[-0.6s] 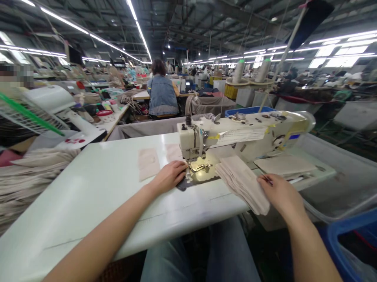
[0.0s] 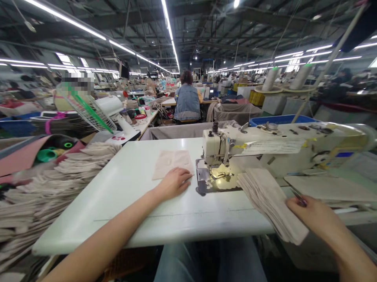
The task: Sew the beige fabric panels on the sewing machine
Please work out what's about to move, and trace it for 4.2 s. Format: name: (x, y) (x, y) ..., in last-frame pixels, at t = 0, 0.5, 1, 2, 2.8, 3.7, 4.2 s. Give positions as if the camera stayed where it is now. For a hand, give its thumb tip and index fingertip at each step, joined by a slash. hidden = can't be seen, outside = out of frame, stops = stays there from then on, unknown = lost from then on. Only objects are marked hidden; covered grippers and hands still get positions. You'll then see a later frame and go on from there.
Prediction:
beige fabric panel: (275, 201) (252, 209) (219, 200) (206, 201) (206, 199) (205, 190) (204, 185)
dark red thread snips: (299, 198) (293, 226) (265, 212) (227, 227) (224, 225) (222, 224) (221, 215)
left hand: (190, 182)/(194, 178) (235, 186)/(235, 173) (209, 174)/(207, 178) (205, 173)/(206, 176) (206, 171)/(205, 174) (214, 222)/(217, 221) (214, 218)/(218, 216)
right hand: (287, 199)/(293, 209) (283, 218)/(281, 220) (250, 211)/(251, 204) (232, 229)/(219, 223) (231, 229)/(219, 224) (232, 229)/(215, 217) (227, 218)/(214, 210)

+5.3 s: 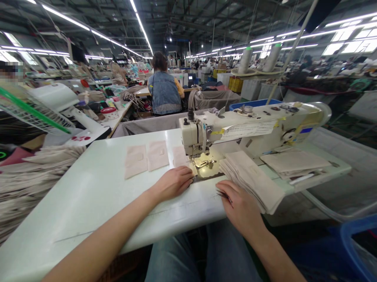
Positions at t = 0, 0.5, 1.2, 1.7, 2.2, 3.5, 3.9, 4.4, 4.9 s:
beige fabric panel: (180, 160) (179, 152) (178, 151) (178, 151) (177, 150) (165, 155) (165, 155) (165, 155) (164, 152)
beige fabric panel: (255, 179) (255, 179) (255, 179) (251, 179) hidden (193, 198) (190, 195) (190, 192) (189, 189)
dark red thread snips: (224, 195) (227, 196) (268, 174) (272, 175) hidden (218, 212) (212, 215) (210, 215) (209, 215)
left hand: (193, 181)/(196, 180) (190, 168)/(193, 168) (188, 167)/(194, 165) (187, 169)/(194, 166) (187, 168)/(194, 166) (187, 166)/(187, 171) (187, 165)/(188, 168) (187, 164)/(187, 166) (178, 158)/(177, 162)
right hand: (226, 194)/(215, 187) (230, 196)/(218, 189) (260, 171)/(260, 171) (263, 171)/(263, 172) unknown

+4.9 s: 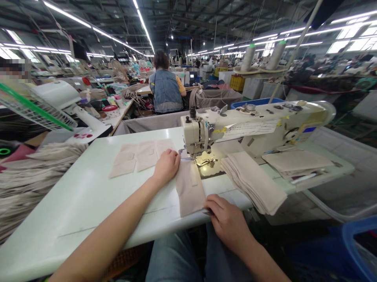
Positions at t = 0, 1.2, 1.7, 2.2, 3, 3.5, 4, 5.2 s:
beige fabric panel: (166, 150) (137, 171) stops
beige fabric panel: (190, 187) (186, 171) (184, 163) (181, 156) (178, 149) (178, 149) (178, 149) (164, 155)
beige fabric panel: (257, 180) (257, 180) (257, 180) (257, 180) (257, 180) (257, 178) (260, 174) (199, 250)
dark red thread snips: (210, 213) (204, 193) (221, 199) (274, 188) (278, 187) (287, 188) (292, 189) (225, 205)
left hand: (179, 156)/(178, 160) (197, 199)/(200, 196) (194, 187)/(200, 183) (190, 177)/(197, 176) (187, 165)/(195, 166) (186, 165)/(194, 163) (186, 166)/(195, 164) (207, 193)/(205, 195)
right hand: (216, 214)/(204, 211) (210, 194)/(198, 193) (219, 193)/(212, 189) (267, 184)/(266, 178) (269, 183)/(269, 180) (275, 182)/(276, 185) (279, 183)/(280, 181) (216, 203)/(213, 203)

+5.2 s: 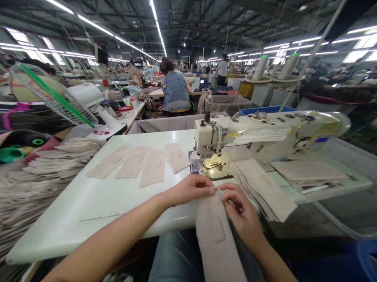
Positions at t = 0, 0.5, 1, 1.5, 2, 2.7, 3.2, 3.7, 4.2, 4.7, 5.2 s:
beige fabric panel: (177, 157) (177, 157) (177, 157) (177, 157) (177, 157) (172, 151) (166, 157) stops
beige fabric panel: (217, 235) (207, 194) (207, 193) (201, 191) (200, 189) (200, 186) (200, 180) (198, 173) (196, 164) (193, 156) (190, 150)
dark red thread snips: (234, 205) (240, 216) (234, 216) (221, 220) (217, 220) (216, 218) (217, 217) (212, 202) (209, 189) (211, 191) (212, 191)
left hand: (218, 192)/(215, 195) (201, 164)/(197, 167) (201, 164)/(201, 167) (198, 164)/(198, 167) (199, 164)/(198, 166) (188, 157)/(186, 163) (206, 215)/(211, 212) unknown
right hand: (226, 203)/(222, 202) (228, 209)/(224, 209) (225, 212)/(220, 207) (222, 215)/(214, 213) (219, 217)/(213, 216) (220, 218)/(212, 213) (222, 217)/(209, 208) (218, 202)/(207, 195) (213, 189)/(204, 183) (215, 190)/(206, 182) (216, 191)/(206, 184)

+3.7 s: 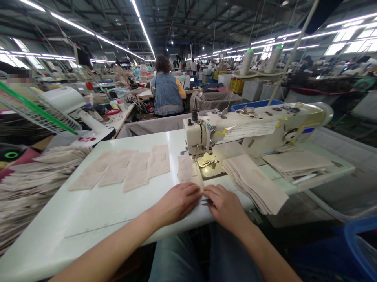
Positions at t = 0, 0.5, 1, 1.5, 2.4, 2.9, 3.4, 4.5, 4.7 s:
beige fabric panel: (189, 174) (187, 165) (183, 156) (181, 150) (177, 150) (174, 160) (170, 162) (130, 179) (123, 183)
dark red thread snips: (207, 201) (203, 189) (205, 190) (206, 190) (207, 190) (208, 192) stops
right hand: (213, 202)/(201, 196) (208, 188)/(198, 183) (210, 189)/(200, 182) (211, 190)/(200, 184) (212, 192)/(200, 184) (214, 192)/(201, 185) (213, 192)/(202, 187) stops

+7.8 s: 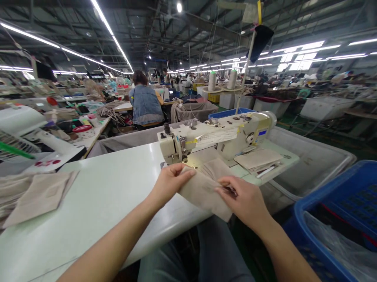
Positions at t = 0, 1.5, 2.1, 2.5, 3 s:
beige fabric panel: (206, 193) (175, 210) (179, 213) (178, 216) (184, 208)
dark red thread snips: (230, 190) (202, 207) (202, 207) (204, 203) (215, 200)
left hand: (195, 172)/(194, 174) (189, 203)/(189, 206) (187, 204)/(187, 207) (188, 207)/(185, 211) (159, 188)/(160, 191)
right hand: (220, 189)/(218, 185) (196, 206)/(197, 212) (195, 205)/(198, 214) (195, 202)/(198, 208) (205, 204)/(208, 207)

